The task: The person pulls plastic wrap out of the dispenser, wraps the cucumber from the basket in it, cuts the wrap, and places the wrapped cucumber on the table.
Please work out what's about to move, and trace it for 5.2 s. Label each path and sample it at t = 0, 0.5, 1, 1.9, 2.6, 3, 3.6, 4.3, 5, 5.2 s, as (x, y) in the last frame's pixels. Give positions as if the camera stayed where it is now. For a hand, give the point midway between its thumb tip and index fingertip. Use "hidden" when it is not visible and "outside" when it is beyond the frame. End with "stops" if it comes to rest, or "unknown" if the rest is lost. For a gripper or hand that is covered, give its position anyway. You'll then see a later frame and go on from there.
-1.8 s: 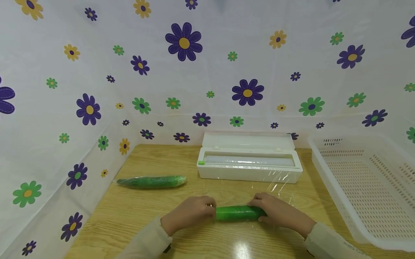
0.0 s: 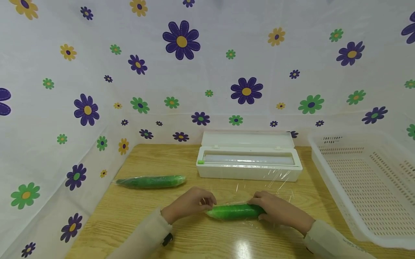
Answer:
green cucumber: (246, 212) (249, 211) (251, 211) stops
right hand: (244, 206) (244, 205) (265, 205) (282, 214) (277, 203) (277, 202) (277, 208) (277, 206) (271, 205) (269, 204)

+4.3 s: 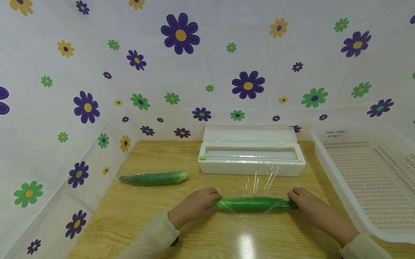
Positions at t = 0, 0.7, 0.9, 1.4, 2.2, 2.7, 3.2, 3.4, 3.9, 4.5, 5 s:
green cucumber: (256, 204) (256, 205) (256, 205) (255, 205) (255, 202) (254, 200) (253, 201) (253, 201) (253, 199) stops
left hand: (212, 199) (217, 199) (217, 200) (214, 199) (214, 193) (215, 192) (216, 192) (216, 192) (216, 189) (214, 185) (212, 185)
right hand: (280, 201) (273, 201) (271, 200) (271, 198) (270, 192) (260, 192) (250, 198) (250, 196) stops

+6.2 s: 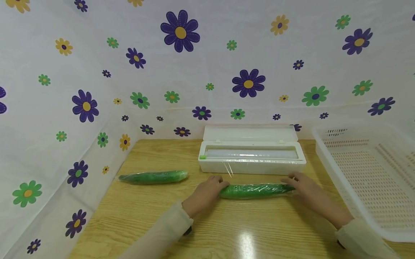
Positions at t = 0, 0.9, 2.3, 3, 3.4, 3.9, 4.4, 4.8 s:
green cucumber: (255, 191) (256, 189) (254, 185) (255, 184) (255, 180) (256, 180) stops
sheet of clear plastic wrap: (254, 179) (255, 179) (254, 175) (253, 175) stops
left hand: (217, 184) (216, 180) (209, 178) (211, 181) (211, 177) (212, 176) stops
right hand: (274, 184) (280, 186) (279, 181) stops

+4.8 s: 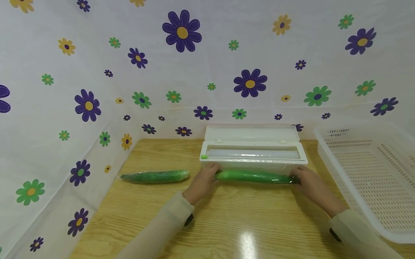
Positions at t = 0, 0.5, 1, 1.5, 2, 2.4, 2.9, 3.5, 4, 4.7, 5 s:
small green slide cutter: (204, 156) (204, 156) (204, 156) (204, 156) (204, 156) (204, 156) (204, 156) (203, 157) (206, 157) (243, 158) (248, 158)
left hand: (214, 173) (214, 173) (213, 175) (211, 176) (200, 163) (203, 156) stops
right hand: (279, 178) (279, 178) (280, 181) (280, 180) (272, 175) (249, 163) (212, 154) (197, 156) (201, 157) (234, 158) (240, 158)

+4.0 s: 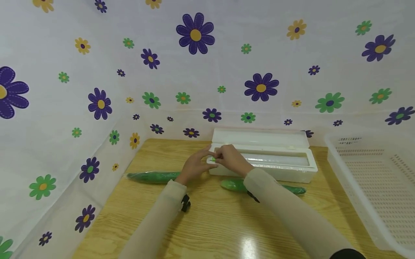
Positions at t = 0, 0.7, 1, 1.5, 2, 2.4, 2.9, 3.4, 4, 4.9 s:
small green slide cutter: (213, 159) (251, 162) (256, 162) (258, 162) (257, 162) (257, 162) (262, 162) (289, 164) (304, 165) (306, 165)
right hand: (208, 159) (242, 161) (248, 161) (250, 161) (250, 161) (250, 161) (253, 161) (279, 163) (296, 163) (295, 163)

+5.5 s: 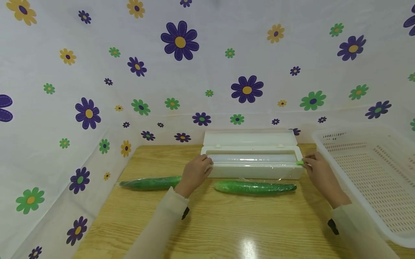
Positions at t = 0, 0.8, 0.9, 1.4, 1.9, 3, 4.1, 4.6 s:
green cucumber: (255, 189) (254, 187) (254, 187) (254, 186) (254, 200) (256, 195) stops
sheet of clear plastic wrap: (255, 183) (254, 184) (254, 184) (254, 184) (254, 194) (256, 194) stops
left hand: (206, 164) (212, 176) (215, 180) (219, 177) (217, 193) stops
right hand: (291, 160) (272, 185) (270, 186) (270, 183) (274, 195) (283, 187) (286, 193) (282, 200)

